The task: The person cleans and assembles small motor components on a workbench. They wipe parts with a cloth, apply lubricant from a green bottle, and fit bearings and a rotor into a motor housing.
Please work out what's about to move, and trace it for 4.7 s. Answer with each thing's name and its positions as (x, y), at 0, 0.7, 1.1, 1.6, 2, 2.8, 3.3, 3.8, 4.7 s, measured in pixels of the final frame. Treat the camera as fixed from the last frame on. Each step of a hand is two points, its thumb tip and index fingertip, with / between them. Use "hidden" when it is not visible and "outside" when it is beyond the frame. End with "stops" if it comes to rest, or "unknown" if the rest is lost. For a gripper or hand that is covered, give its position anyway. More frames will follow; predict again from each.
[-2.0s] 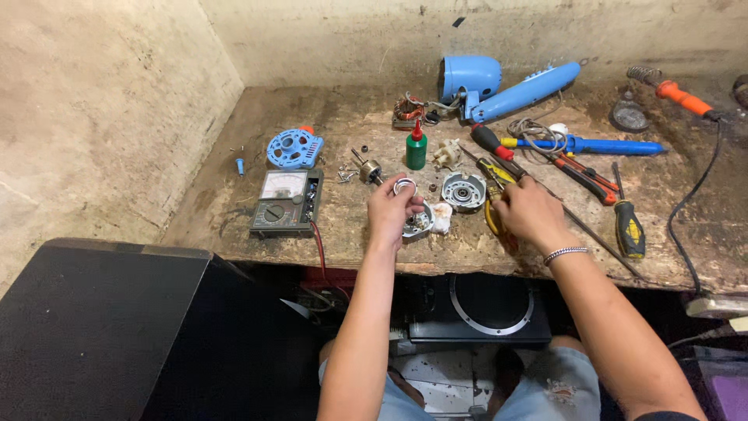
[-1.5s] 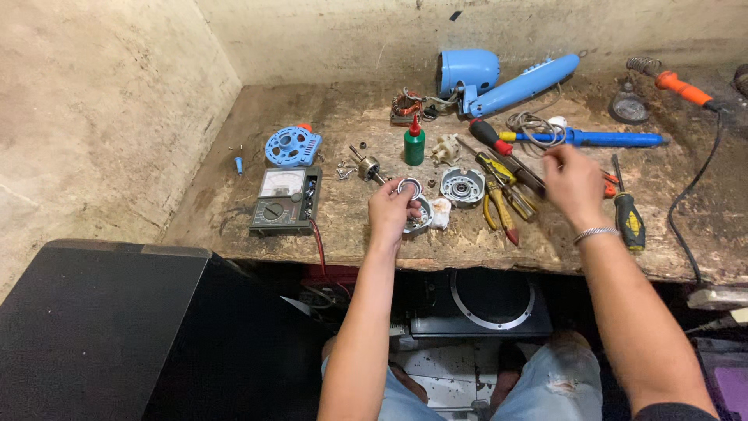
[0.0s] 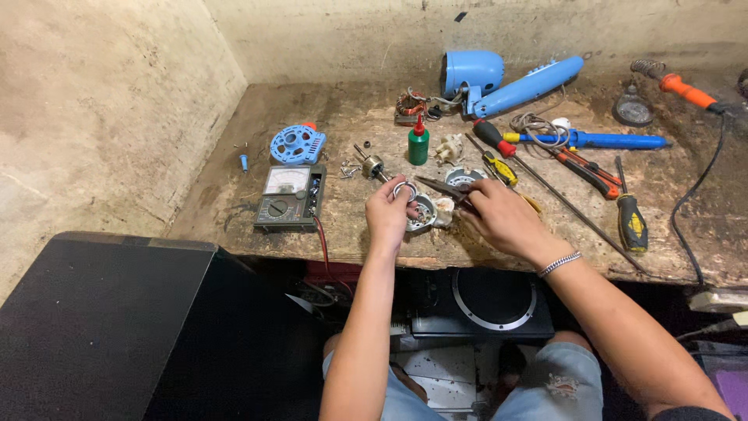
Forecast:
dark-handled long-nose pliers: (452, 192) (447, 201) (447, 198) (548, 165) (564, 180) stops
round metal bearing cap ring: (404, 193) (403, 197) (405, 197) (411, 195) (435, 200) (439, 212) (429, 202) (443, 204) (444, 206)
left hand: (406, 189)/(401, 178) (403, 191)/(407, 183) (404, 190)/(407, 180) (387, 180)/(409, 181) (411, 190)/(429, 186) (433, 208)/(435, 193) (425, 199)/(424, 188) (438, 204)/(438, 192) (434, 201)/(435, 192)
right hand: (464, 219)/(476, 207) (460, 223)/(471, 216) (460, 220)/(469, 213) (540, 182)/(558, 164) (432, 220)/(431, 197) (444, 218)/(449, 217) (451, 216)/(445, 196) (437, 227)/(439, 217) (442, 221)/(446, 218)

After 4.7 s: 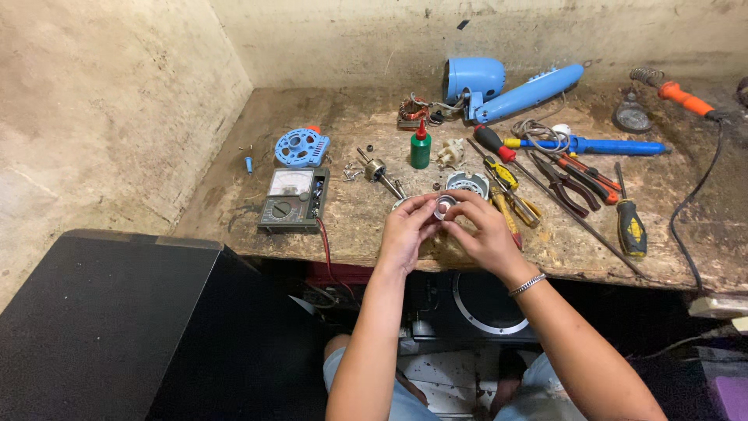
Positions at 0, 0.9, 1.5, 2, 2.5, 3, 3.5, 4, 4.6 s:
round metal bearing cap ring: (445, 208) (442, 214) (446, 220) (451, 222) (444, 222) (440, 214) (446, 217) (448, 219) (457, 230)
left hand: (435, 203)/(436, 194) (432, 204)/(434, 200) (438, 205)/(438, 201) (446, 210)/(445, 208) (441, 205)/(441, 205) (432, 203)/(431, 198) (433, 206)/(433, 206) (439, 208)/(438, 207) (456, 222)/(444, 209)
right hand: (443, 223)/(446, 219) (447, 224)/(453, 223) (434, 233)/(437, 221) (438, 238)/(449, 235) (437, 233)/(443, 227) (444, 233)/(445, 226) (435, 233)/(435, 223) (441, 234)/(450, 232) (460, 230)/(454, 220)

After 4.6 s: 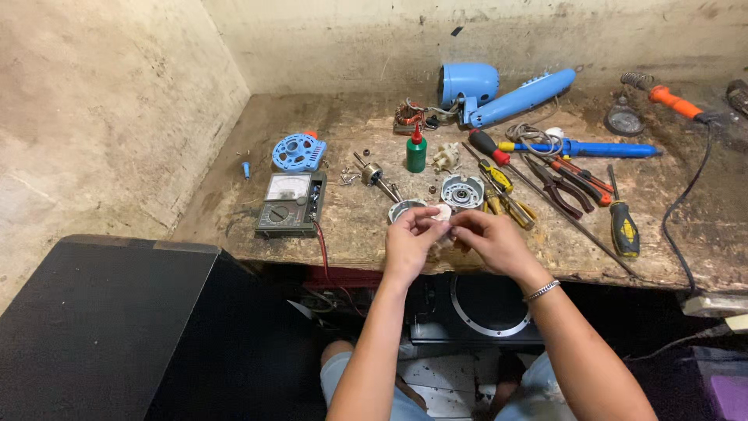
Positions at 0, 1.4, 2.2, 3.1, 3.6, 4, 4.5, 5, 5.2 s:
round metal bearing cap ring: (452, 233) (468, 232) stops
silver motor end housing with protruding pin: (407, 213) (412, 218) (413, 219) (427, 219) (403, 217) (407, 222) (416, 226) stops
small metal spring retainer clip: hidden hidden (440, 206) (478, 215) (475, 218) (436, 222) (417, 227) (412, 224) (412, 224)
left hand: (451, 225)/(439, 211) (397, 219)/(390, 215) (415, 223)/(393, 211) (413, 227)/(418, 217) (406, 220)/(391, 217) (410, 225)/(389, 210) (417, 230)/(401, 212) stops
right hand: (455, 233)/(449, 223) (451, 232)/(447, 212) (441, 209)/(448, 208) (482, 217)/(487, 218) (477, 220)/(481, 218) (443, 227)/(440, 217) (441, 225)/(422, 224) (413, 227)/(414, 226) (410, 228)/(415, 231)

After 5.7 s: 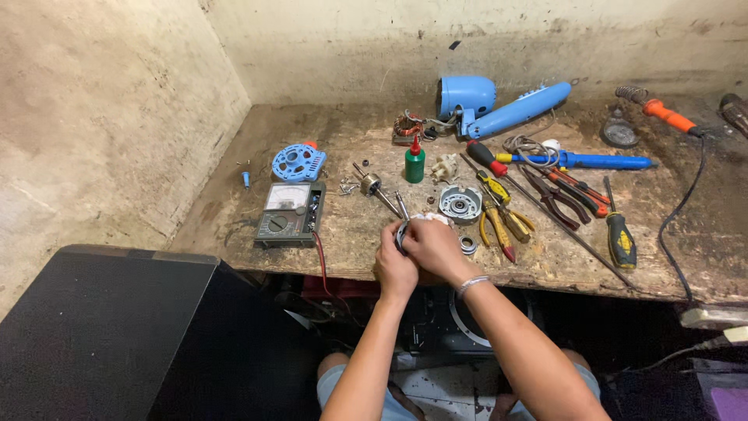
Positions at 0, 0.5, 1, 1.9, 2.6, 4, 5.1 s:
silver motor end housing with protruding pin: (408, 236) (402, 232) (406, 232) (391, 232) (407, 237) (410, 239) (371, 229)
stained white cloth: (434, 219) (434, 219) (434, 219) (434, 219) (434, 219) (434, 219) (413, 223)
small metal spring retainer clip: (412, 234) (412, 233) hidden hidden hidden (452, 221) hidden
left hand: (409, 238)/(400, 226) (404, 232)/(385, 220) (406, 235)/(388, 224) (398, 233)/(378, 222) (392, 229)/(394, 223) (383, 226)/(397, 222) (346, 229)/(353, 221)
right hand: (401, 239)/(412, 240) (420, 247)/(416, 234) (411, 240)/(418, 242) (444, 245)/(438, 245) (416, 249)/(411, 243) (459, 229)/(457, 217) (428, 236)/(433, 239)

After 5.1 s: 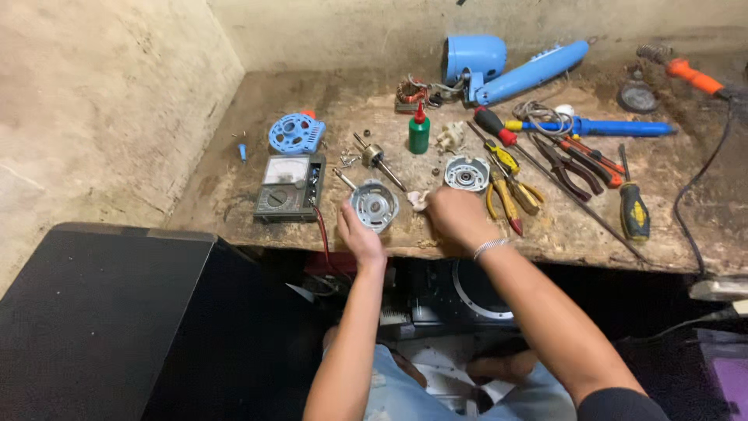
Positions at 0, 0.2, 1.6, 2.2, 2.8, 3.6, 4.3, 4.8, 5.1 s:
silver motor end housing with protruding pin: (374, 206) (371, 212) (394, 215) (429, 216) stops
stained white cloth: (418, 200) (413, 235) (436, 210) hidden hidden hidden hidden hidden hidden
small metal spring retainer clip: hidden hidden hidden (464, 189) (427, 216) stops
left hand: (349, 206)/(356, 197) (345, 209)/(356, 203) (370, 203)/(380, 202) (409, 201)/(417, 200) (400, 196)/(416, 202) (408, 199)/(419, 198) stops
right hand: (433, 213)/(439, 216) (425, 249)/(429, 250) (452, 207)/(453, 192) (470, 197)/(470, 183) (431, 218)/(432, 214) stops

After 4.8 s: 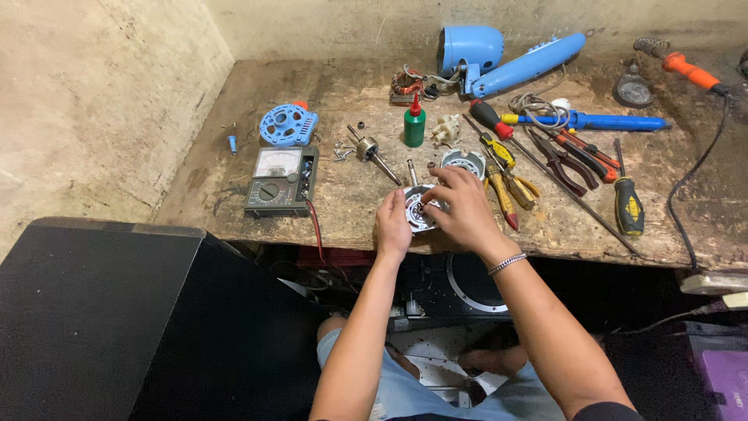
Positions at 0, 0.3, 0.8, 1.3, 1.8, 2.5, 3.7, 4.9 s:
round metal bearing cap ring: hidden hidden hidden (468, 210) (451, 196) (429, 206) (423, 209) (424, 210)
right hand: (425, 209)/(426, 205) (426, 212)/(427, 206) (436, 199)/(435, 191) (467, 222)/(465, 205) (448, 212)/(452, 186) (429, 218)/(434, 200) stops

